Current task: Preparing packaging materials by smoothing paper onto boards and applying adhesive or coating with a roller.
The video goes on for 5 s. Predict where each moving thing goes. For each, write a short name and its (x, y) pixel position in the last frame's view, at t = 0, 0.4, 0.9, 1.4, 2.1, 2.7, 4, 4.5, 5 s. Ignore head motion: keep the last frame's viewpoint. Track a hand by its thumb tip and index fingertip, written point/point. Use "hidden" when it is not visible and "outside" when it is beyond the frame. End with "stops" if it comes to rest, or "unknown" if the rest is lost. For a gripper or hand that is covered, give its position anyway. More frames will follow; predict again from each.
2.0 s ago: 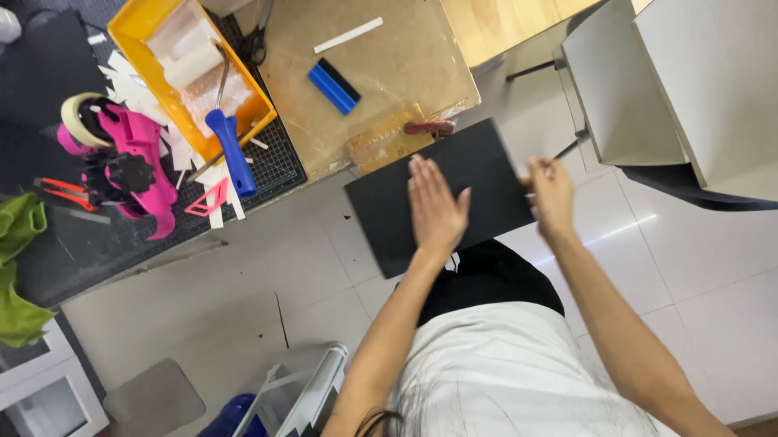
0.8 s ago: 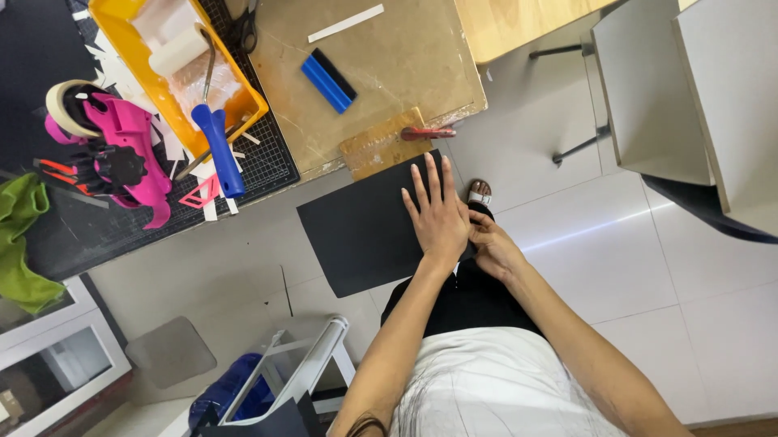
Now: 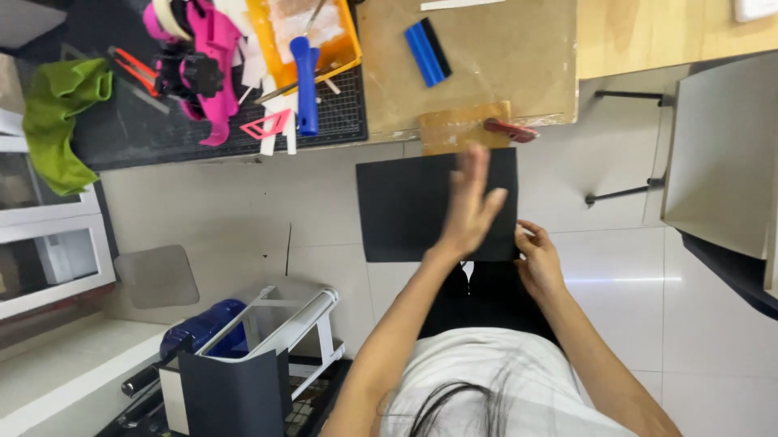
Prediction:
black paper-covered box: (438, 206) (434, 207) (482, 203) (461, 208) (501, 199) (500, 203) (481, 196) (483, 196) (488, 189)
blue squeegee: (427, 51) (427, 51) (427, 51) (427, 51) (427, 51) (427, 51) (440, 133) (422, 170) (412, 235)
left hand: (500, 191)/(483, 150) (374, 220)/(364, 206) (481, 236)/(467, 195) (415, 196)/(422, 170) (432, 185)/(428, 185) (425, 155)/(431, 175) (440, 241)/(412, 202) (444, 243)/(414, 203) (451, 241)/(422, 203)
right hand: (517, 226)/(519, 221) (466, 212)/(461, 189) (487, 183)/(483, 159) (510, 186)/(519, 156) (450, 181)/(455, 154) (442, 183)/(448, 155) (447, 137)/(443, 113) (421, 176)/(418, 156) (414, 238)/(400, 227)

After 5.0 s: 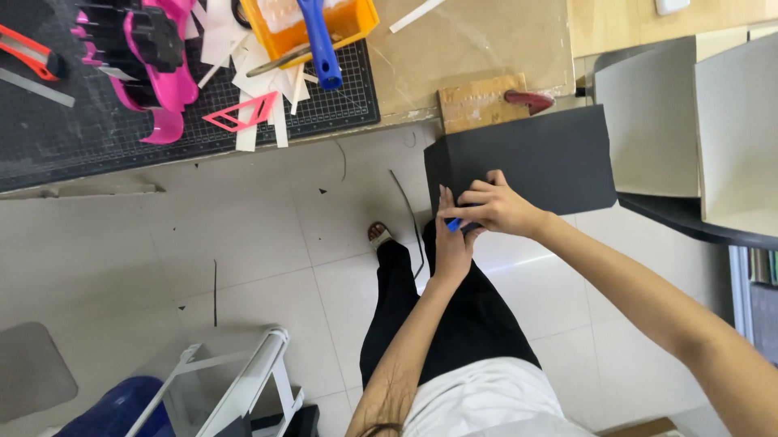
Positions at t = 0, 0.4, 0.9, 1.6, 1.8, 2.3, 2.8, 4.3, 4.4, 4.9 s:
black paper-covered box: (523, 164) (528, 165) (530, 167) (531, 167) (533, 167) (535, 166) (537, 168) (548, 165) stops
blue squeegee: (458, 222) (453, 195) (502, 219) (508, 226) (508, 222) (492, 220) (596, 212) (490, 137) (465, 145) (482, 143)
left hand: (485, 225)/(448, 190) (483, 227)/(451, 193) (483, 229)/(449, 190) (478, 229)/(450, 191) (479, 229)/(449, 190) (479, 229)/(450, 191) (479, 227)/(449, 190) (499, 156)/(443, 148) (491, 160)/(443, 148) (466, 105)/(480, 148)
right hand: (458, 226)/(442, 216) (452, 197)/(440, 185) (491, 222)/(515, 203) (497, 225)/(521, 212) (498, 222)/(522, 208) (483, 221)/(504, 209) (582, 207)/(614, 204) (479, 141)/(484, 130) (456, 147)/(462, 136) (475, 158)/(495, 126)

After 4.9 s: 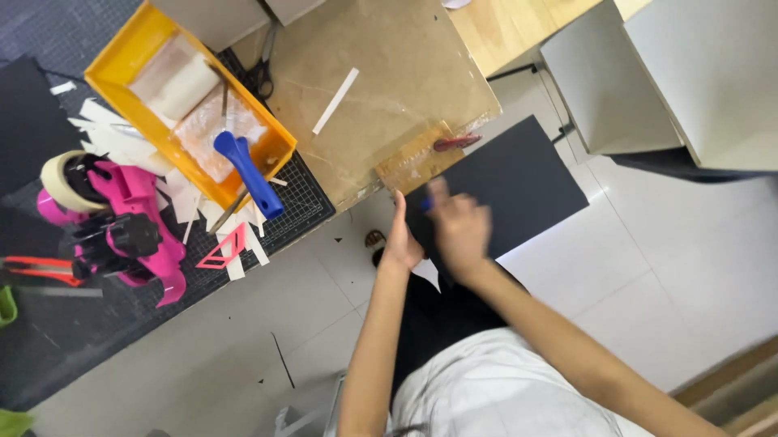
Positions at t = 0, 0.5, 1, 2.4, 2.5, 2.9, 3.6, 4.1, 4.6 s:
black paper-covered box: (501, 197) (504, 198) (501, 199) (498, 198) (500, 200) (490, 206) (485, 203) (489, 207) (443, 236)
blue squeegee: (429, 203) (426, 212) (403, 225) hidden hidden (513, 175) (537, 203) (552, 219) (448, 205)
left hand: (398, 181)/(437, 195) (411, 189)/(442, 198) (421, 186)/(442, 210) (423, 186)/(436, 208) (418, 187)/(431, 206) (409, 179)/(421, 201) (427, 218)/(415, 204) (443, 234)/(409, 210) (410, 235)/(395, 222)
right hand: (433, 211)/(435, 182) (428, 216)/(432, 192) (411, 217)/(396, 219) (437, 258)/(414, 255) (419, 243)/(396, 230) (507, 176)/(519, 153) (535, 209)/(546, 194) (545, 215)/(567, 215) (445, 215)/(457, 207)

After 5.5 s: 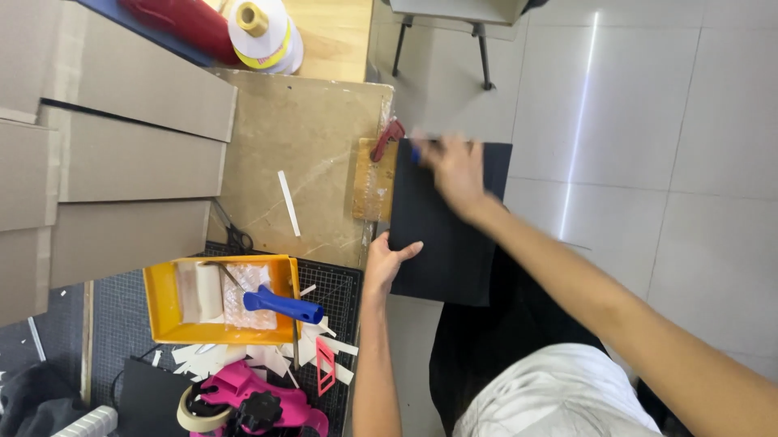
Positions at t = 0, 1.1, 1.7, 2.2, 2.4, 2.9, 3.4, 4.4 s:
black paper-covered box: (447, 221) (450, 215) (453, 200) (454, 208) (454, 208) (456, 212) (459, 210) (464, 178)
blue squeegee: (421, 152) (451, 152) (415, 189) (415, 139) (409, 130) (402, 199) (403, 161) (404, 168)
left hand: (429, 245)/(413, 233) (430, 240)/(410, 229) (418, 181)/(413, 172) (417, 145)/(402, 117) (412, 137)/(397, 108) (404, 206)/(389, 177) (406, 167)/(385, 141) (407, 174)/(395, 146)
right hand: (426, 157)/(415, 140) (455, 151)/(436, 156) (441, 201)/(421, 187) (449, 215)/(439, 171) (448, 215)/(439, 169) (448, 217)/(438, 173) (479, 195)/(488, 198) (477, 172)/(489, 178)

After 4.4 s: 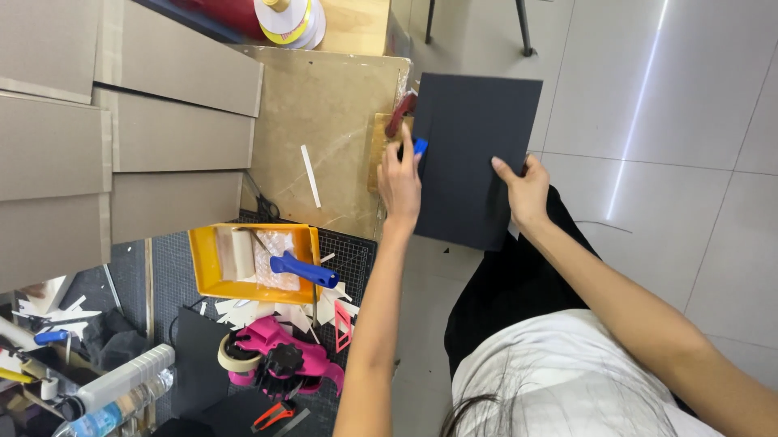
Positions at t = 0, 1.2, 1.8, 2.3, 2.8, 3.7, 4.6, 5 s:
black paper-covered box: (474, 160) (469, 160) (468, 165) (470, 161) (465, 160) (461, 179) (460, 198) (459, 198)
blue squeegee: (416, 148) (460, 189) (456, 116) (432, 170) (529, 101) (566, 102) (499, 160) (489, 200)
left hand: (419, 154)/(406, 127) (457, 208)/(405, 166) (460, 216)/(407, 171) (461, 214)/(398, 170) (461, 212)/(434, 165) (514, 150)/(504, 106) (485, 195)/(495, 128) (474, 198)/(496, 125)
right hand: (487, 154)/(500, 160) (459, 192)/(453, 166) (453, 118)/(458, 101) (432, 174)/(428, 159) (523, 101)/(537, 86) (555, 111)/(566, 75) (506, 169)/(496, 149) (498, 207)/(486, 192)

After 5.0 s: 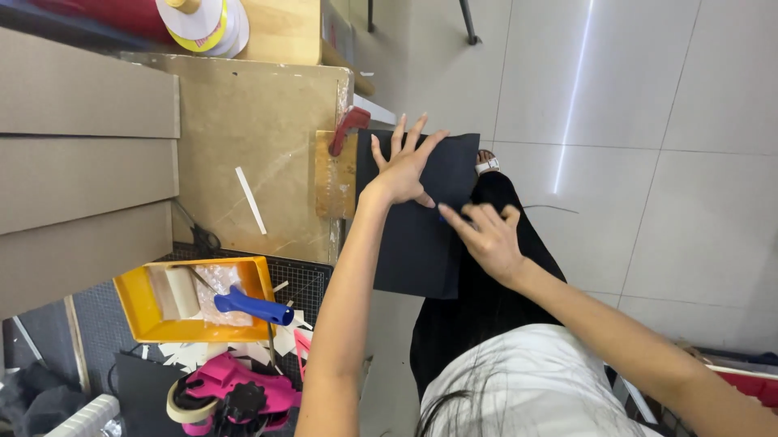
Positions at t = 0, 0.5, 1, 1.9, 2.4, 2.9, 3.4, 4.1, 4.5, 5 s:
black paper-covered box: (415, 214) (415, 214) (416, 213) (413, 218) (405, 213) (407, 211) (408, 207) stops
blue squeegee: (445, 216) (449, 186) (437, 188) (447, 139) (435, 141) (371, 141) (358, 130) (388, 105) (370, 114) (377, 131)
left hand: (430, 212)/(446, 135) (428, 210)/(444, 133) (419, 172)/(442, 132) (415, 174)/(373, 127) (407, 172)/(388, 143) (431, 174)/(354, 122) (429, 172)/(345, 129) (449, 159)/(366, 139) stops
right hand: (455, 222)/(441, 209) (455, 193)/(443, 179) (448, 193)/(432, 176) (449, 146)/(438, 124) (439, 147)/(426, 134) (373, 130)/(361, 140) (357, 134)/(343, 128) (383, 120)/(365, 105) (367, 130)/(348, 115) (380, 131)/(365, 126)

